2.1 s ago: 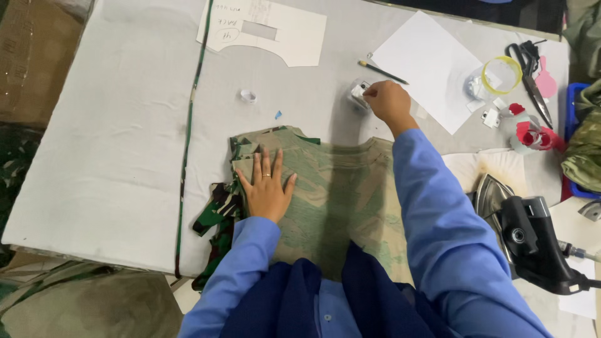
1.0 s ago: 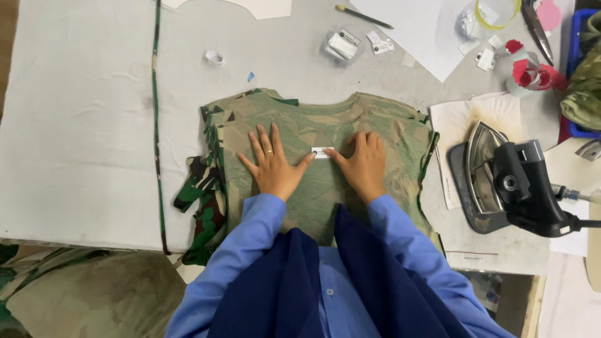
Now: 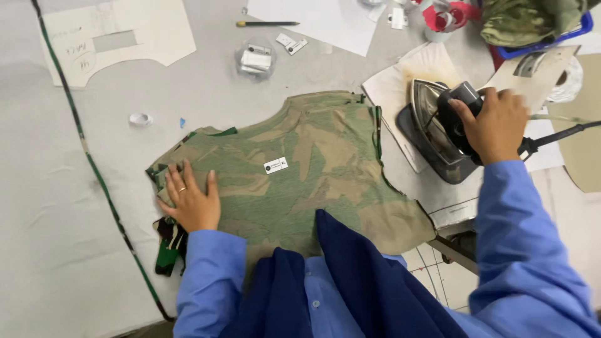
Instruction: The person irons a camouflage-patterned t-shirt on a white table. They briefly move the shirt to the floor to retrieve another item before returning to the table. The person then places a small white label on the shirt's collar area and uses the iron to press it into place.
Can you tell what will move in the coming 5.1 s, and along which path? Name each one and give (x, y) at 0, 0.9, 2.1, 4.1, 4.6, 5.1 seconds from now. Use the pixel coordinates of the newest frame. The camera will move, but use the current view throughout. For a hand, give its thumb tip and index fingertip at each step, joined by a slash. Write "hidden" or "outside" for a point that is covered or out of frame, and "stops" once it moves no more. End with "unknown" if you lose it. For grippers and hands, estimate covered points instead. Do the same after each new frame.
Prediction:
stack of camouflage shirt panels: (286, 188) (286, 188) (296, 184) outside (395, 312) outside
black steam iron: (455, 120) (311, 151) (481, 124) stops
small white label: (275, 165) (275, 165) (275, 165) outside hidden hidden
left hand: (213, 178)/(186, 167) (182, 184)/(184, 173) (241, 294)/(210, 290) outside unknown
right hand: (454, 106)/(487, 104) (284, 173)/(300, 146) (414, 248)/(415, 236) outside outside outside

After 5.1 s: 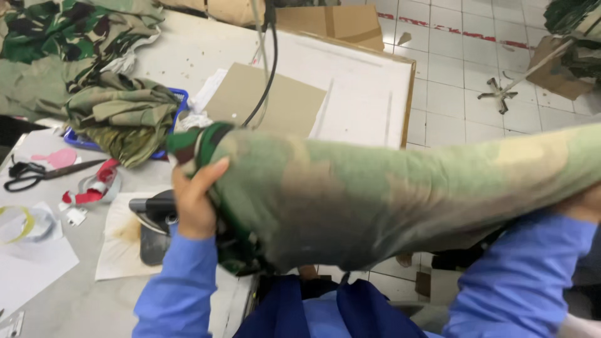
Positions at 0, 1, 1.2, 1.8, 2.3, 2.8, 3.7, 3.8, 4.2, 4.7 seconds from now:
stack of camouflage shirt panels: (376, 197) (353, 85) (353, 85) hidden hidden hidden hidden hidden hidden hidden
left hand: (227, 169)/(217, 152) (324, 210)/(325, 206) (292, 259)/(293, 254) outside outside outside outside outside outside outside
right hand: (556, 164)/(579, 144) (390, 169)/(397, 161) (316, 192)/(316, 185) outside outside outside outside outside outside outside

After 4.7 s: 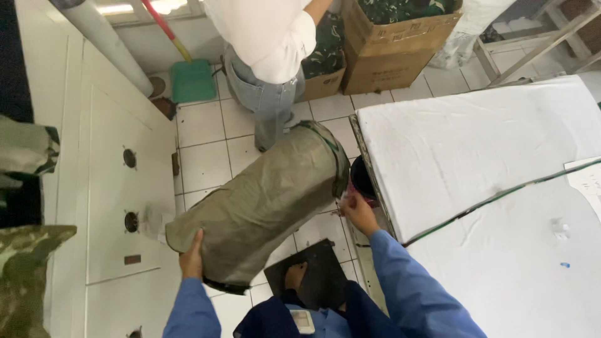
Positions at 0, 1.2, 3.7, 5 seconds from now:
stack of camouflage shirt panels: (258, 207) (270, 193) (266, 224) (509, 337)
left hand: (203, 237)/(198, 243) (206, 204)/(193, 217) (205, 268)/(212, 270) unknown
right hand: (338, 211)/(348, 205) (342, 195)/(361, 199) (346, 231)/(351, 223) outside

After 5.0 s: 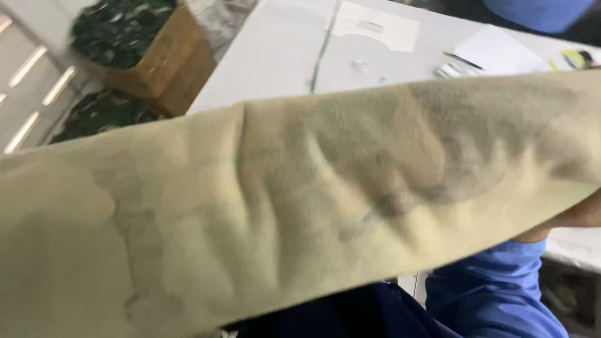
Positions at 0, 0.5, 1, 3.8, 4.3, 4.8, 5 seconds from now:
stack of camouflage shirt panels: (300, 192) (458, 76) (425, 249) (424, 156) (415, 171) stops
right hand: (567, 173)/outside outside outside (475, 176)/(497, 162) (533, 216)/(544, 186) (563, 229)/(581, 230) (464, 240)/(469, 251)

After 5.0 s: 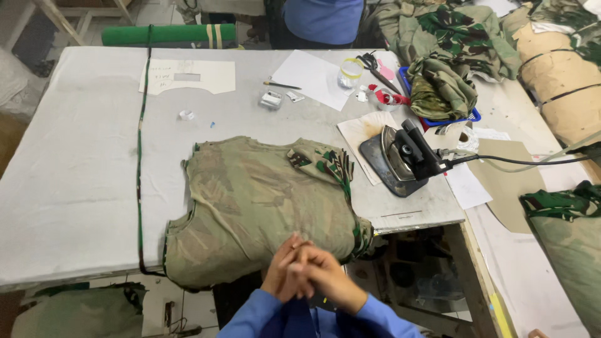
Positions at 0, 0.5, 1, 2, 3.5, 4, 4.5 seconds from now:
stack of camouflage shirt panels: (268, 208) (277, 189) (273, 183) (275, 228) (282, 213) stops
left hand: (288, 241)/(303, 250) (260, 240)/(260, 221) (237, 176)/(225, 146) (217, 225)/(194, 224) (206, 241)/(183, 260) (205, 243)/(196, 242) (245, 224)/(252, 216)
right hand: (300, 265)/(310, 272) (310, 222)/(316, 207) (298, 165)/(309, 141) (328, 216)/(346, 212) (357, 227)/(371, 232) (352, 226)/(361, 212) (318, 220)/(318, 211)

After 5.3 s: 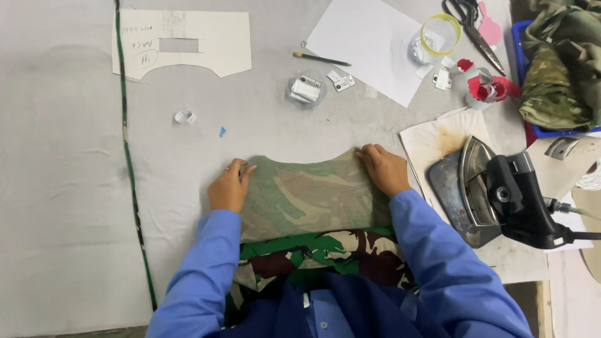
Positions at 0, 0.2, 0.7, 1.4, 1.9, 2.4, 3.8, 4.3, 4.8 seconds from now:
stack of camouflage shirt panels: (315, 235) (313, 226) (312, 223) (302, 225) (302, 227) (302, 227) (310, 223) stops
small white label: hidden hidden hidden (299, 81) (303, 80) (297, 86) (308, 188) (308, 188) (304, 184)
left hand: (252, 173)/(240, 170) (243, 164)/(230, 165) (263, 182)/(243, 160) (223, 179)/(207, 181) (272, 180)/(260, 155) (268, 178)/(251, 153) (294, 240)/(289, 235) (314, 244)/(305, 235) (296, 197)/(260, 166)
right hand: (365, 159)/(368, 156) (366, 151)/(371, 149) (329, 113)/(329, 105) (309, 89)/(312, 85) (315, 83)/(310, 70) (308, 88)/(309, 84) (298, 242)/(301, 230) (324, 207)/(334, 202) (317, 193)/(339, 188)

